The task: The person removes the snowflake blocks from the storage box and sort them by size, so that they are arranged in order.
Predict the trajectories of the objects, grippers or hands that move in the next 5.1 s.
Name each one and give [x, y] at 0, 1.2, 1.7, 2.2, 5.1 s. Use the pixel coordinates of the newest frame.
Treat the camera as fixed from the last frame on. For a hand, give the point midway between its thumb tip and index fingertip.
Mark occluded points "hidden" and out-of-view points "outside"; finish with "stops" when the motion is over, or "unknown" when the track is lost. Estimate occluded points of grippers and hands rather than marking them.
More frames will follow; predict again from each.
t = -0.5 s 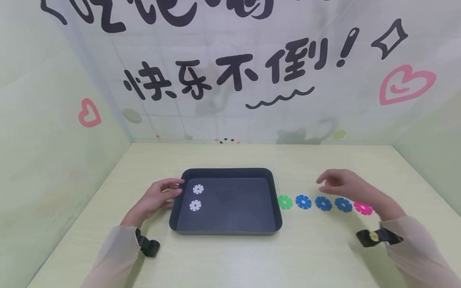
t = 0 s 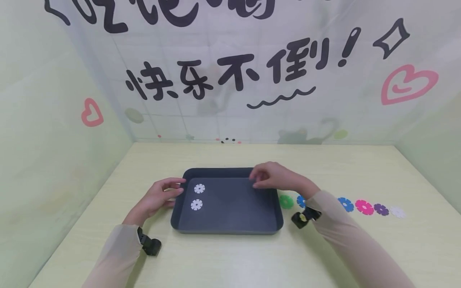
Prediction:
white snowflake block: [200, 189] [199, 189] [203, 190] [213, 186] hidden
right hand: [253, 184] [197, 189] [204, 190] [213, 185] unknown

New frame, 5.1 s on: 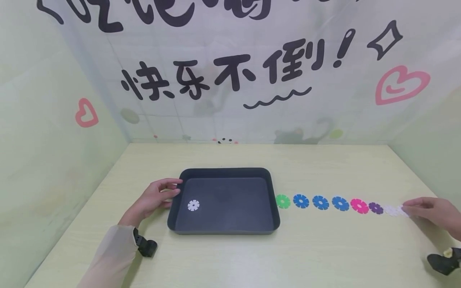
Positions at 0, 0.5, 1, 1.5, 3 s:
white snowflake block: [193, 206] [193, 206] [193, 206] [193, 206] [216, 200]

